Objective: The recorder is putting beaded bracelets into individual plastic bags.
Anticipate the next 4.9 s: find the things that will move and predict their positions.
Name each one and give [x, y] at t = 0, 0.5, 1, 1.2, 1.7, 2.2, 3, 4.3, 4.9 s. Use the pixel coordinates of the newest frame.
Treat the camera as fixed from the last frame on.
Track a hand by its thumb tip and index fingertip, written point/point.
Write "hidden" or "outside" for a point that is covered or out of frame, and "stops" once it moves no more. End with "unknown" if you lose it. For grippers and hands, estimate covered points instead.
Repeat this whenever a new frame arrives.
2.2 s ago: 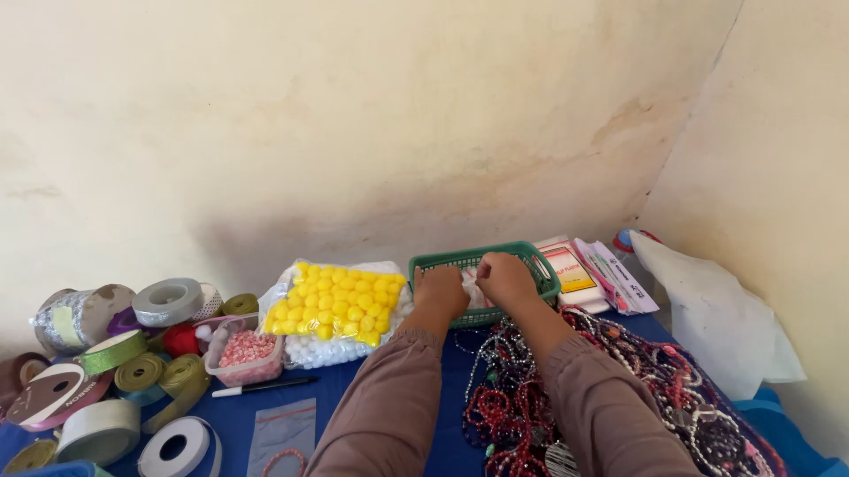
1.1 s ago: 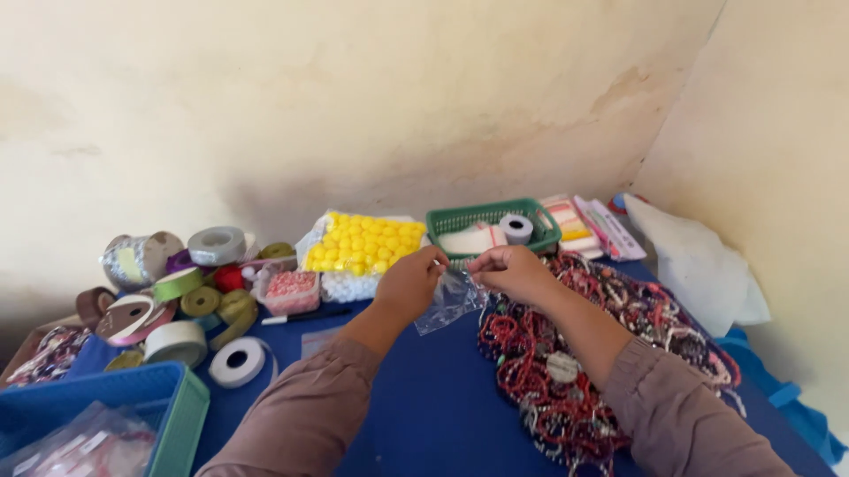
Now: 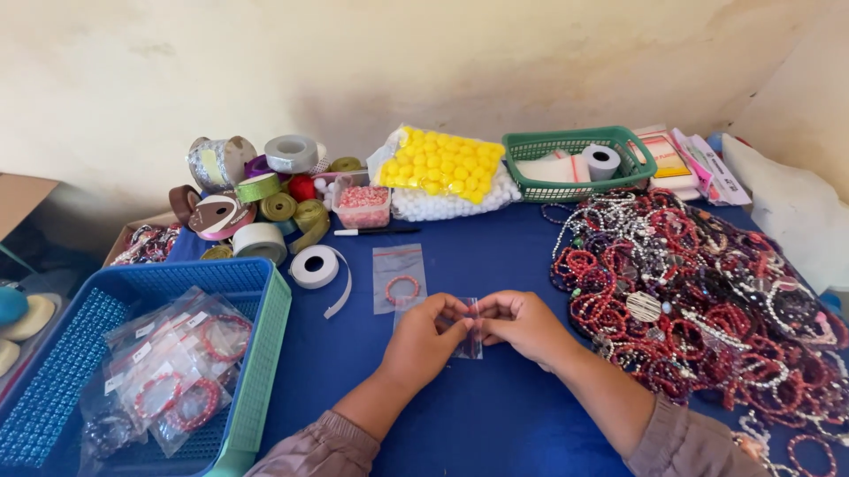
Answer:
left hand: [472, 323]/[466, 315] [471, 318]/[459, 309] [462, 316]/[463, 311] [463, 320]/[463, 312] [465, 322]/[466, 315] [464, 323]/[462, 314] [459, 312]/[465, 304] [455, 304]/[460, 299] [486, 360]/[466, 287]
right hand: [478, 320]/[472, 313] [473, 323]/[472, 312] [474, 323]/[474, 313] [474, 324]/[472, 313] [471, 328]/[467, 317] [474, 325]/[470, 312] [473, 326]/[477, 318] [473, 330]/[461, 313] [469, 338]/[464, 307]

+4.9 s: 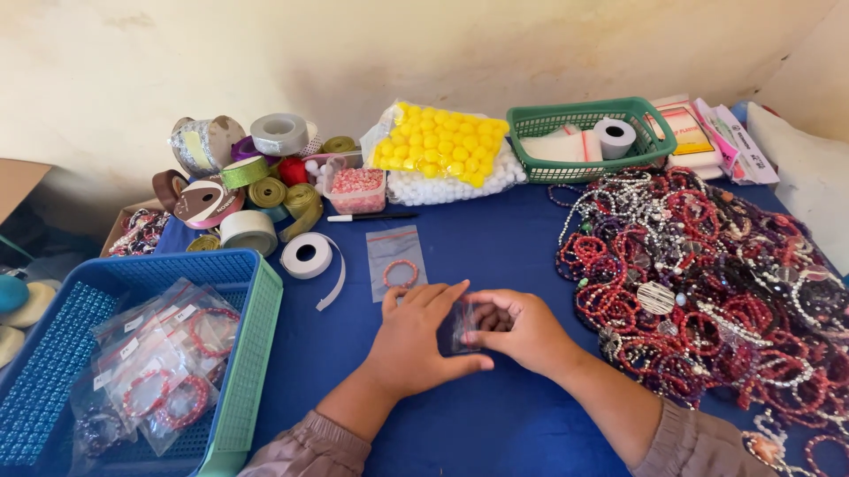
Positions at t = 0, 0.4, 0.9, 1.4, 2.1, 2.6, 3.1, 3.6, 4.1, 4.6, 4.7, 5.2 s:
silver and white beaded bracelet: hidden hidden hidden hidden hidden [651, 216] [663, 207] [604, 225] [493, 314] [475, 317] [476, 315] [467, 308]
left hand: [487, 366]/[465, 287] [482, 361]/[462, 299] [471, 349]/[462, 313] [505, 375]/[489, 304] [618, 272]/[614, 258] [640, 225]/[637, 216] [652, 218]/[645, 214] [605, 265]/[615, 255] [484, 320]/[488, 314] [461, 330]/[463, 309] [461, 330]/[463, 310] [455, 319]/[454, 307]
right hand: [470, 338]/[464, 304] [478, 329]/[473, 317] [479, 330]/[478, 325] [508, 314]/[507, 298] [669, 227]/[676, 226] [659, 226]/[667, 224] [679, 199]/[677, 199] [633, 203]/[621, 198] [529, 293]/[522, 288] [500, 306]/[494, 304] [500, 307]/[492, 307] [505, 310]/[486, 290]

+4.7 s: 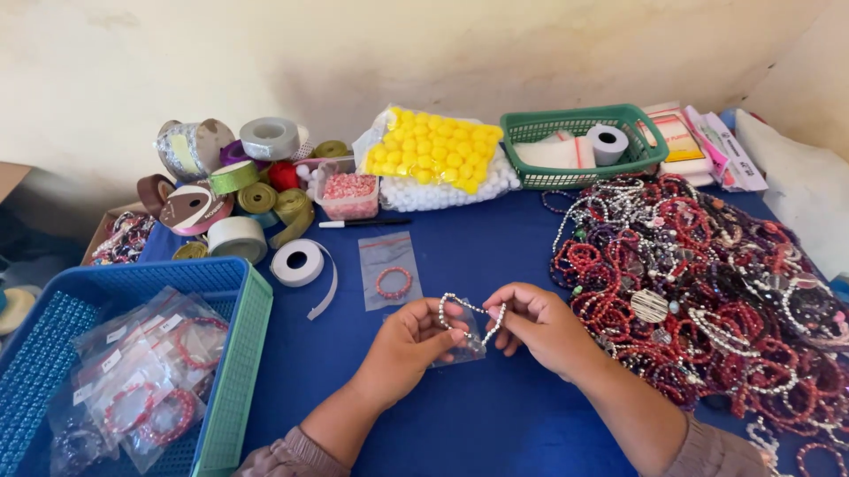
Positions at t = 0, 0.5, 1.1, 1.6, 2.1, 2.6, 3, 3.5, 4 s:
silver and white beaded bracelet: [471, 319] [462, 312] [460, 307] [465, 315] [481, 313] [479, 328] [475, 329] [497, 308] [502, 308]
left hand: [456, 334]/[458, 314] [450, 324]/[449, 311] [457, 331]/[450, 310] [462, 341]/[466, 326] [464, 338]/[450, 300] [472, 347]/[464, 318] [473, 350]/[457, 334] [473, 352]/[463, 303] [482, 376]/[458, 289]
right hand: [495, 311]/[487, 311] [500, 314]/[481, 294] [484, 333]/[480, 315] [472, 349]/[466, 308] [487, 331]/[481, 300] [496, 326]/[486, 317] [495, 331]/[485, 318] [507, 322]/[502, 309] [517, 319]/[511, 306]

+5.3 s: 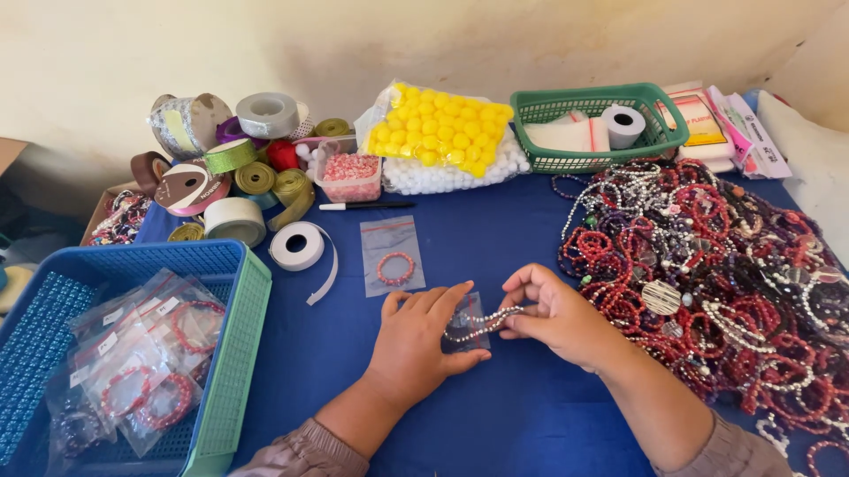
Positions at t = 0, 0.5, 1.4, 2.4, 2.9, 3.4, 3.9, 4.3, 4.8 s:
clear zip bag: [459, 325] [461, 325] [457, 321] [497, 327] [497, 314] [474, 364] [469, 368] [466, 377] [468, 380]
silver and white beaded bracelet: [480, 325] [470, 326] [455, 331] [499, 339] [497, 327] [484, 381] [478, 384] [474, 391] [478, 394]
left hand: [486, 362]/[469, 285] [487, 361]/[471, 286] [482, 340]/[462, 276] [484, 366]/[474, 306] [466, 341]/[469, 303] [470, 329]/[470, 318] [465, 325]/[466, 323] [469, 331]/[470, 329] [469, 331]/[471, 331]
right hand: [509, 318]/[505, 292] [494, 334]/[498, 311] [484, 329]/[477, 325] [525, 274]/[513, 274] [535, 267]/[525, 274] [499, 304]/[491, 311] [497, 313]/[492, 293] [486, 327]/[481, 327] [486, 326]/[482, 326]

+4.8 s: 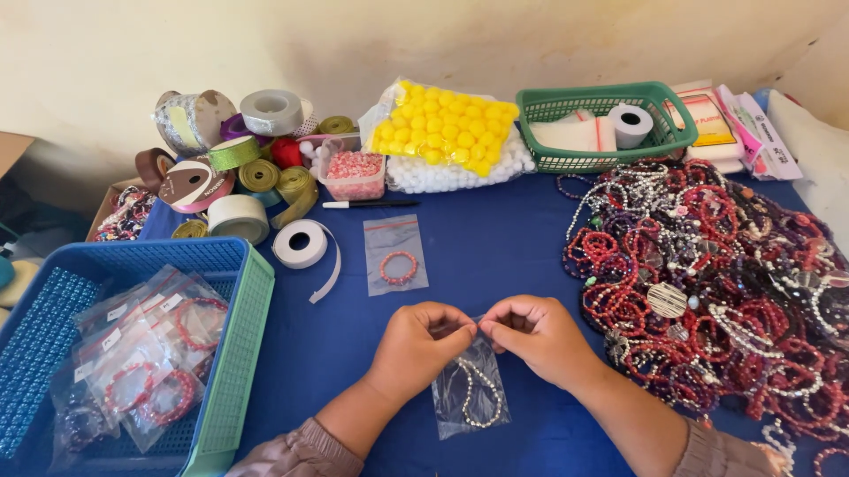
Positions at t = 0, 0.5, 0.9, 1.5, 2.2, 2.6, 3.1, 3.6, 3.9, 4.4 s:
clear zip bag: [470, 380] [476, 364] [479, 372] [482, 367] [481, 374] [488, 368] [495, 368] [496, 361] [497, 364] [469, 315]
silver and white beaded bracelet: [479, 394] [485, 379] [488, 385] [491, 380] [492, 388] [498, 381] [504, 381] [506, 374] [506, 377] [473, 327]
left hand: [472, 330]/[473, 330] [466, 324]/[468, 324] [472, 328]/[473, 327] [469, 326]/[469, 326] [472, 331]/[472, 334] [470, 327]/[472, 326] [471, 326]/[471, 326] [466, 320]/[468, 320] [469, 320]/[469, 321] [434, 280]/[438, 279]
right hand: [489, 326]/[484, 325] [495, 316]/[493, 317] [487, 325]/[484, 326] [490, 323]/[485, 319] [486, 330]/[485, 331] [487, 326]/[482, 323] [486, 325]/[483, 326] [488, 319]/[483, 314] [486, 322]/[482, 322] [487, 310]/[483, 289]

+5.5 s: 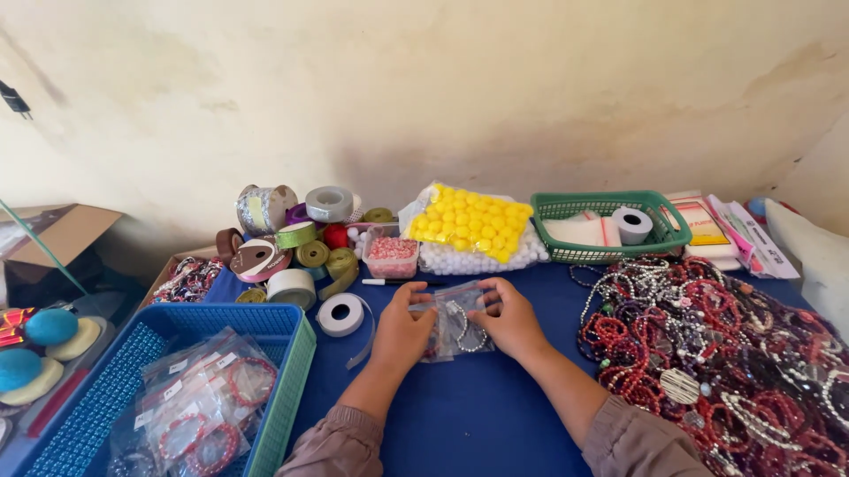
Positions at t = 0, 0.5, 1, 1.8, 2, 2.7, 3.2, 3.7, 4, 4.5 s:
clear zip bag: hidden hidden hidden hidden [597, 224] [600, 230] [598, 226] [598, 210] [579, 251] [507, 333]
left hand: [434, 310]/[424, 285] [435, 307]/[430, 286] [514, 289]/[520, 279] [578, 229]/[582, 222] [582, 231]/[583, 219] [595, 234]/[591, 220] [587, 221]/[584, 222] [602, 220]/[603, 187] [584, 285]/[583, 222] [526, 359]/[509, 296]
right hand: [469, 316]/[477, 290] [468, 316]/[476, 294] [539, 287]/[549, 276] [605, 230]/[611, 214] [605, 221]/[610, 217] [604, 224]/[609, 222] [610, 225]/[613, 215] [614, 208]/[616, 201] [585, 243]/[584, 231] [521, 319]/[519, 310]

